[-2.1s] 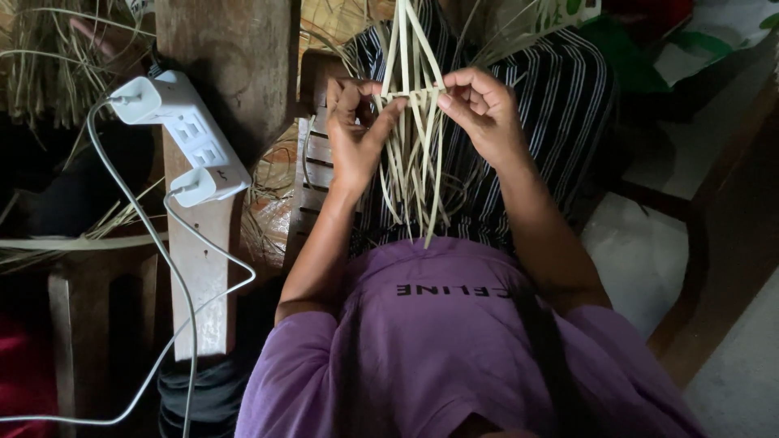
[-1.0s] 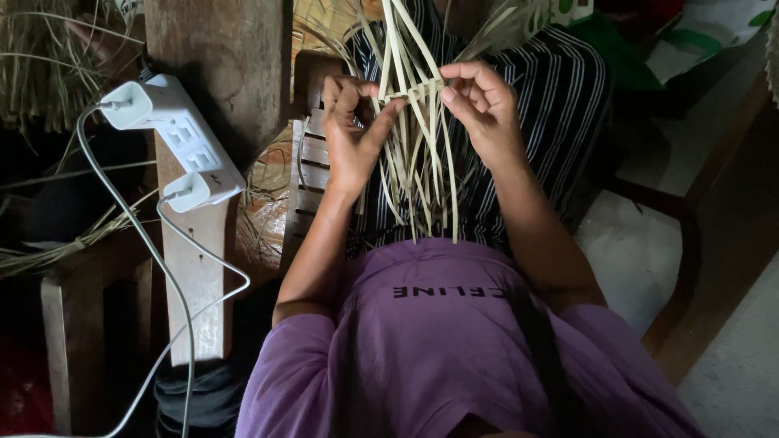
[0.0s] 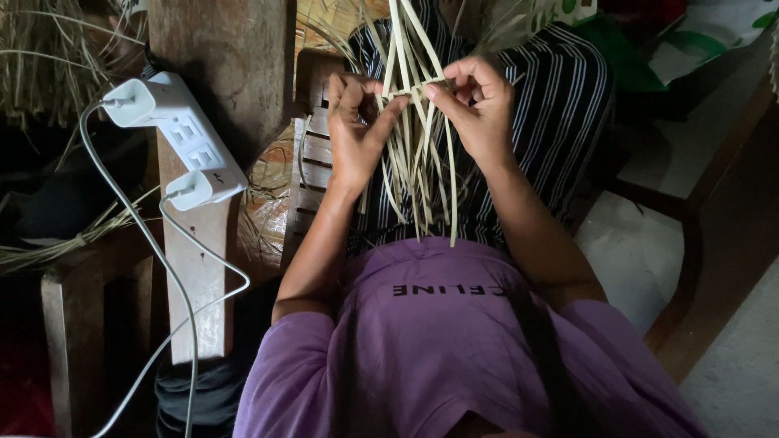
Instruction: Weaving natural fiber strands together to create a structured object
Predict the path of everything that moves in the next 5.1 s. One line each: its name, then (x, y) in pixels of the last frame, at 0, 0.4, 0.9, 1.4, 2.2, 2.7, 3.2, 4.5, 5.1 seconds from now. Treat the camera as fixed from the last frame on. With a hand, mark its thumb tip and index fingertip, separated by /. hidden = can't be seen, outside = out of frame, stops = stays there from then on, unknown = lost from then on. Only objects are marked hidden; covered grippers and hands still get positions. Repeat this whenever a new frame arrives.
left hand: (405, 103)/(385, 94) (403, 103)/(384, 93) (386, 103)/(385, 92) (411, 104)/(386, 86) (413, 103)/(382, 90) (414, 102)/(386, 92) (414, 106)/(389, 82) (394, 98)/(387, 90) (420, 114)/(397, 82)
right hand: (428, 87)/(444, 82) (422, 90)/(442, 80) (423, 92)/(444, 82) (424, 93)/(444, 85) (427, 93)/(446, 87) (427, 102)/(448, 88) (435, 88)/(451, 83) (436, 80)/(447, 83) (444, 84)/(454, 88)

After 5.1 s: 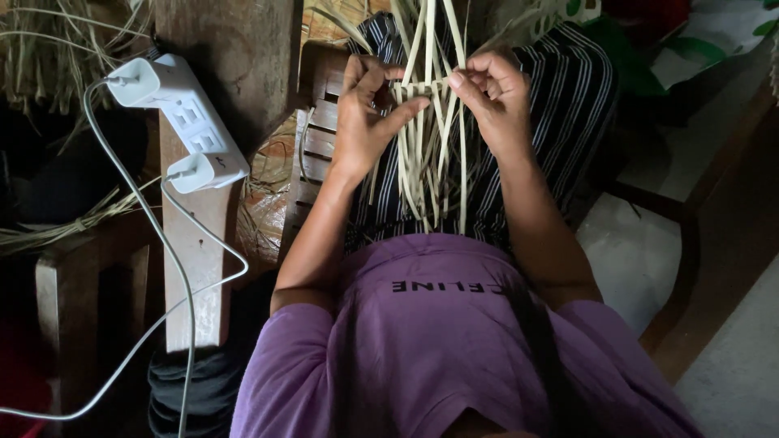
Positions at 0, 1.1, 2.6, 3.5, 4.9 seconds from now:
partly woven bundle of pale fiber strips: (426, 99) (428, 94) (427, 94) (424, 94) (417, 82)
left hand: (427, 105)/(404, 73) (425, 97)/(404, 70) (422, 94)/(402, 78) (417, 82)/(399, 80) (406, 64)/(406, 56)
right hand: (451, 77)/(461, 81) (464, 73)/(459, 73) (438, 83)/(456, 74) (437, 86)/(453, 79) (423, 60)/(445, 63)

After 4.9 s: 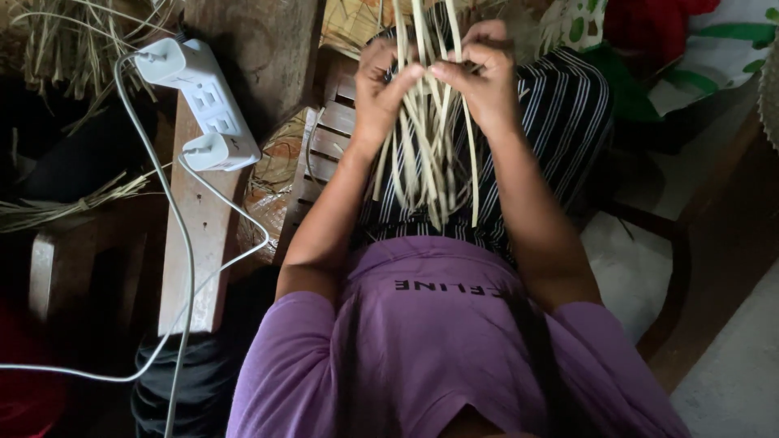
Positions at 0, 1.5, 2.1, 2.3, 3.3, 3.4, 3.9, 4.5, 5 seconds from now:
partly woven bundle of pale fiber strips: (427, 85) (416, 81) (499, 68) (509, 66) (452, 87) (450, 90) (443, 102) (446, 104) (458, 89)
left hand: (419, 66)/(419, 60) (430, 117)/(440, 114) (515, 139)/(482, 53) (512, 146)/(485, 67) (416, 90)/(411, 55) (409, 87)/(413, 58) (425, 102)/(423, 77) (420, 105)/(360, 60) (472, 58)/outside
right hand: (434, 66)/(455, 70) (404, 171)/(420, 115) (461, 105)/(462, 88) (480, 98)/(461, 90) (434, 145)/(475, 97) (426, 154)/(468, 107) (424, 169)/(459, 111) (441, 172)/(475, 113) (422, 161)/(479, 101)

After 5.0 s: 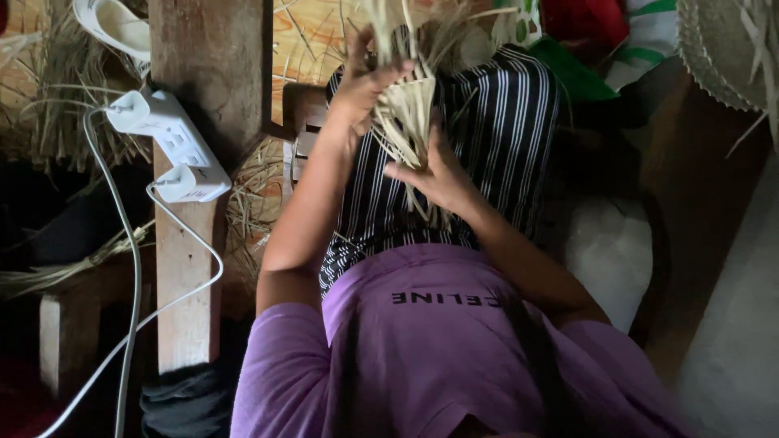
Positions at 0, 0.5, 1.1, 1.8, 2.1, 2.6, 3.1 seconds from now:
partly woven bundle of pale fiber strips: (407, 100) (455, 68) (414, 92) (444, 87) (431, 100) (415, 106) (422, 87)
left hand: (409, 70)/(383, 25) (294, 9)/outside (409, 42)/(393, 9) (335, 78)/(255, 32) (414, 100)/(388, 51) (419, 44)/(411, 49) (332, 75)/(338, 77)
right hand: (387, 170)/(430, 108) (434, 136)/(418, 101) (404, 162)/(379, 129) (448, 142)/(408, 114) (434, 156)/(394, 131) (426, 167)/(389, 147) (428, 142)/(387, 117)

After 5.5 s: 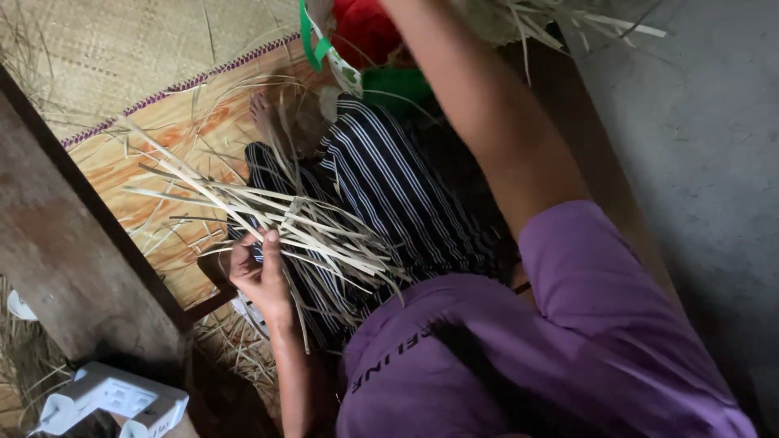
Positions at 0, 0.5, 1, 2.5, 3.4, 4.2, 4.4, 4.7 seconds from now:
partly woven bundle of pale fiber strips: (292, 221) (283, 227) (272, 244) (277, 222) (302, 216) (280, 247) stops
left hand: (277, 233)/(267, 233) (264, 230)/(205, 229) (237, 248)/(261, 228) (159, 194)/(176, 161) (285, 209)/(251, 203) (236, 275)/(243, 283) (279, 280)/(275, 277) (267, 244)/(262, 245)

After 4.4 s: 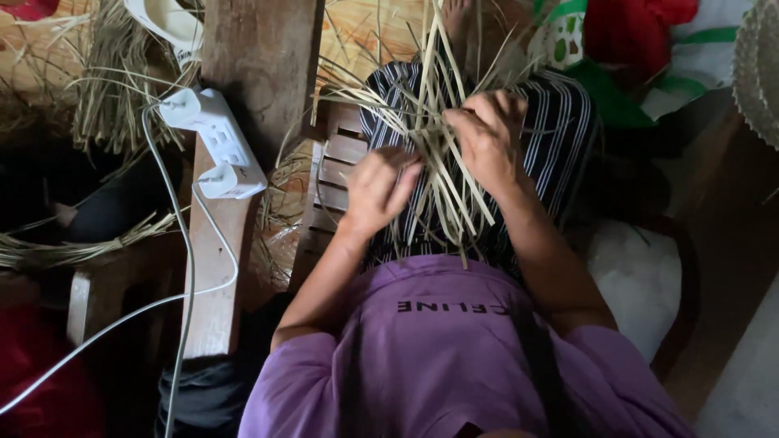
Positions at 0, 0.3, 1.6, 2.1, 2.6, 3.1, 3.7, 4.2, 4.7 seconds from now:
partly woven bundle of pale fiber strips: (432, 140) (439, 137) (430, 137) (442, 134) (451, 136) (450, 122) (458, 127) stops
left hand: (415, 164)/(416, 158) (438, 128)/(433, 124) (386, 117)/(393, 114) (432, 131)/(440, 111) (424, 130)/(406, 120) (454, 134)/(431, 118) (450, 128)/(434, 121) (447, 116)/(432, 115) (443, 111)/(437, 111)
right hand: (451, 120)/(447, 120) (450, 122)/(446, 124) (438, 130)/(442, 129) (443, 124)/(443, 121) (451, 129)/(453, 128) (448, 126)/(450, 127) (455, 122)/(459, 120) outside outside

